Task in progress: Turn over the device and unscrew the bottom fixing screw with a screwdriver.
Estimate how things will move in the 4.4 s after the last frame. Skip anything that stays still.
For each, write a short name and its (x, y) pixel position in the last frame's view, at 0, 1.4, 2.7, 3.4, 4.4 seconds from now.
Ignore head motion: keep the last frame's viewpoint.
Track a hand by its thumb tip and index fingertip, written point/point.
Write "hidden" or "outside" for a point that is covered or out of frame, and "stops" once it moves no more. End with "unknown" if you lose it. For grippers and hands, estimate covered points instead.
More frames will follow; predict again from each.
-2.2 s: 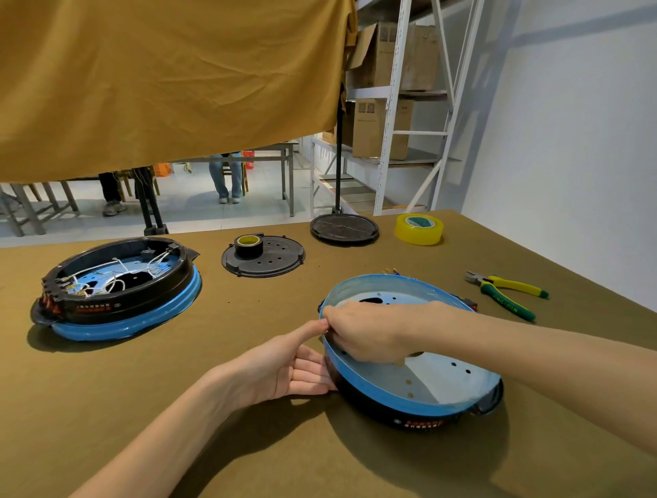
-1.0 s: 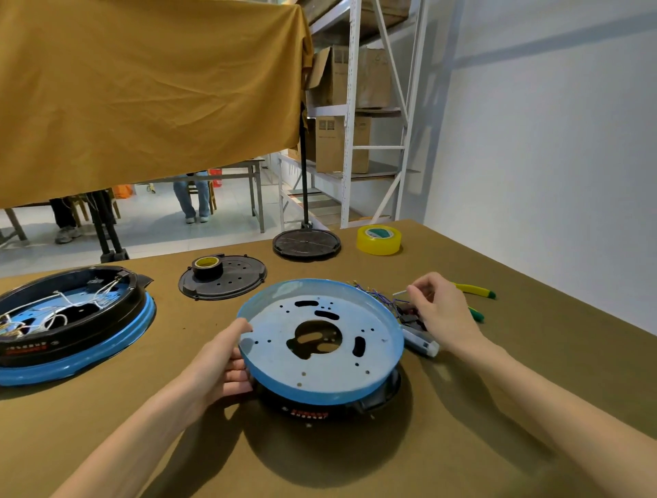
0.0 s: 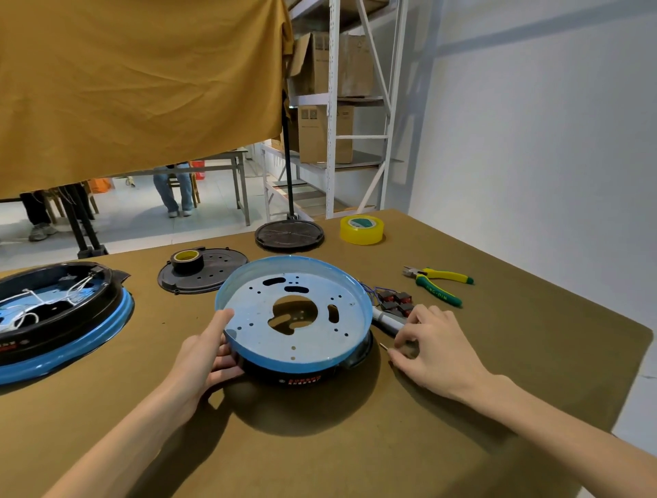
round blue and black cooker base without wires: (295, 320) (307, 314) (307, 309) (291, 330) (276, 323)
small white spacer sleeve: hidden (256, 333) (239, 302) hidden hidden
left hand: (233, 310)/(223, 328) (253, 336)/(265, 331) (229, 302)/(243, 296) (311, 340)/(313, 321) (291, 374)/(285, 356)
right hand: (386, 346)/(396, 347) (274, 317)/(274, 304) (275, 339)/(277, 331) (328, 306)/(325, 311) (391, 318)/(400, 305)

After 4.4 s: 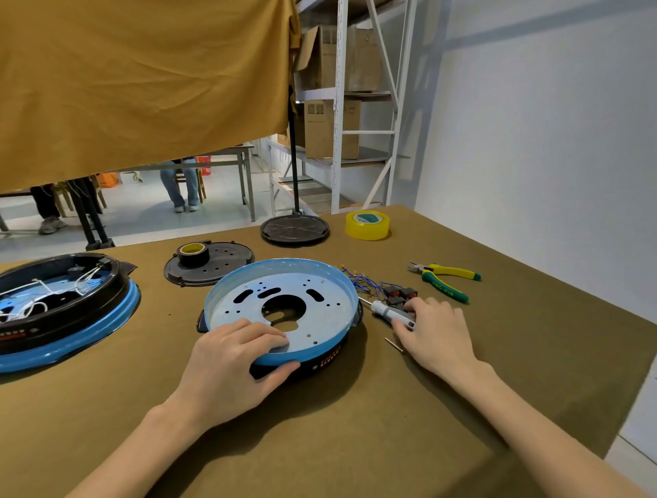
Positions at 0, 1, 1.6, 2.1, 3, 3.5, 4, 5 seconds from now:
round blue and black cooker base without wires: (281, 316) (271, 322) (275, 326) (279, 326) (293, 327) (294, 330) (287, 335) (288, 330)
grey and white screwdriver: (388, 312) (331, 256) (338, 273) (344, 277) (359, 283) (357, 276) (338, 270) (348, 271)
left hand: (296, 367)/(290, 349) (316, 370)/(313, 342) (308, 372)/(314, 341) (311, 377)/(319, 348) (307, 383)/(313, 357) (332, 383)/(350, 352) (340, 391)/(344, 339) (345, 379)/(352, 344)
right hand: (397, 314)/(406, 300) (309, 260)/(320, 256) (330, 290)/(333, 284) (339, 296)/(339, 280) (354, 305)/(358, 293) (350, 292)/(351, 287) (328, 289)/(330, 284) (336, 215)/(335, 246)

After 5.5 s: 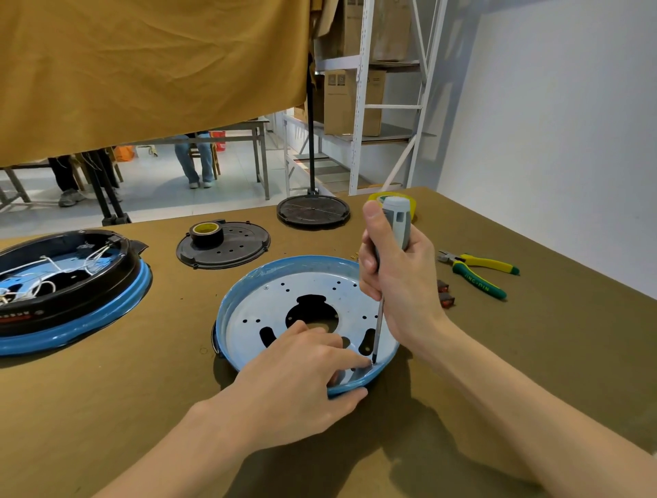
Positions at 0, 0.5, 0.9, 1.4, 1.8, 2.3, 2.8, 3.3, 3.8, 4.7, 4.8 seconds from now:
round blue and black cooker base without wires: (307, 327) (304, 324) (305, 311) (303, 317) (301, 325) (294, 327) (287, 289) (320, 239) (338, 237) (313, 318) (315, 313)
grey and white screwdriver: (387, 272) (377, 274) (348, 198) (358, 248) (367, 280) (366, 320) (344, 272) (383, 193) (410, 192) (359, 246) (370, 256)
left hand: (376, 385)/(381, 347) (345, 390)/(351, 362) (329, 321)/(321, 289) (328, 365)/(316, 345) (327, 392)/(319, 376) (293, 391)/(302, 378) (249, 316)/(228, 318) (312, 280)/(319, 252) (332, 265)/(336, 237) (255, 293)/(255, 329) (256, 299)/(252, 319)
right hand: (368, 208)/(363, 240) (370, 205)/(361, 231) (327, 184)/(327, 188) (340, 237)/(343, 243) (343, 255)/(356, 237) (346, 338)/(360, 338) (316, 291)/(324, 283) (344, 212)/(359, 214) (368, 200)/(380, 208) (338, 263)/(361, 261) (345, 268)/(368, 270)

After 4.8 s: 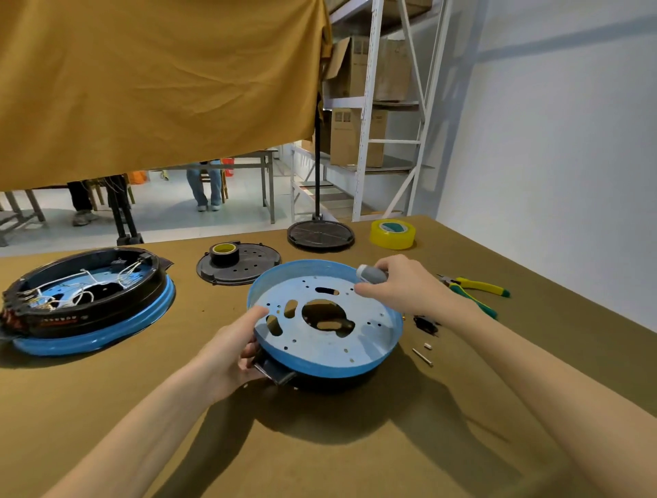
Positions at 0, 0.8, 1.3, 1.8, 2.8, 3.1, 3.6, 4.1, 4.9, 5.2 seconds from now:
round blue and black cooker base without wires: (324, 324) (361, 383) (385, 388) (387, 392) (384, 390) (386, 389) (386, 387) (388, 385) (389, 373) (390, 372)
grey and white screwdriver: (374, 275) (328, 258) (327, 265) (326, 269) (317, 270) (313, 272) (313, 271) (324, 272) (322, 263) (320, 261)
left hand: (274, 311)/(268, 329) (295, 297)/(309, 324) (306, 318)/(310, 358) (307, 326)/(310, 362) (307, 322)/(312, 366) (306, 320)/(313, 366) (304, 318)/(312, 366) (307, 311)/(312, 363) (310, 312)/(302, 358) (310, 316)/(304, 366)
right hand: (352, 285)/(372, 288) (326, 207)/(330, 226) (327, 211)/(330, 231) (327, 214)/(328, 233) (306, 223)/(323, 244) (297, 230)/(309, 236) (284, 218)/(337, 240) (287, 234)/(331, 235) (298, 241)/(310, 223) (310, 247)/(301, 224)

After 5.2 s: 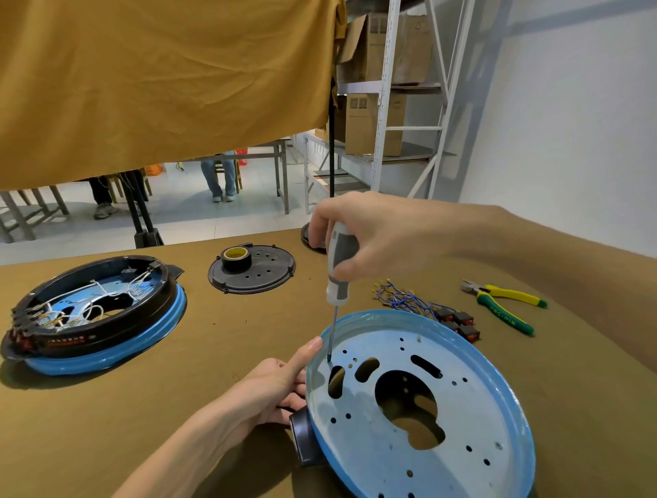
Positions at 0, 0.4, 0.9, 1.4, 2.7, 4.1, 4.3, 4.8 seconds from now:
grey and white screwdriver: (338, 287) (336, 291) (333, 291) (339, 294) (339, 297) (343, 299) (342, 299) (348, 306)
right hand: (326, 272)/(315, 245) (326, 278)/(305, 242) (310, 273)/(310, 248) (303, 260)/(330, 240) (299, 265)/(332, 248) (318, 270)/(329, 256) (321, 277)/(332, 249) (313, 269)/(348, 248)

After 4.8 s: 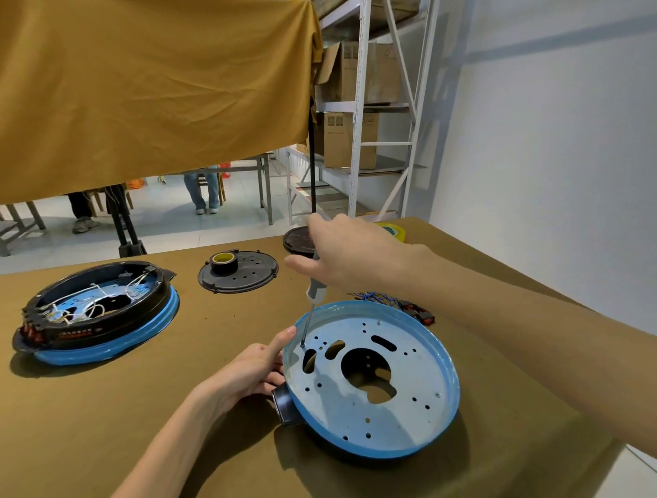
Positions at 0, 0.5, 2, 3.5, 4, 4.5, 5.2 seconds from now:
round blue and black cooker base without wires: (370, 379) (371, 381) (375, 383) (367, 379) (301, 363) (309, 364) (331, 362)
grey and white screwdriver: (317, 287) (311, 288) (306, 283) (339, 242) (374, 294) (366, 310) (329, 288)
left hand: (299, 326)/(301, 367) (297, 325)/(301, 365) (296, 324)/(302, 365) (294, 326)/(295, 369) (241, 324)/(248, 350) (243, 321)/(254, 352) (253, 319)/(263, 365)
right hand: (289, 259)/(317, 243) (294, 272)/(302, 250) (296, 270)/(289, 249) (343, 213)/(356, 224) (372, 299)/(376, 294) (364, 304)/(370, 302) (256, 333)/(263, 333)

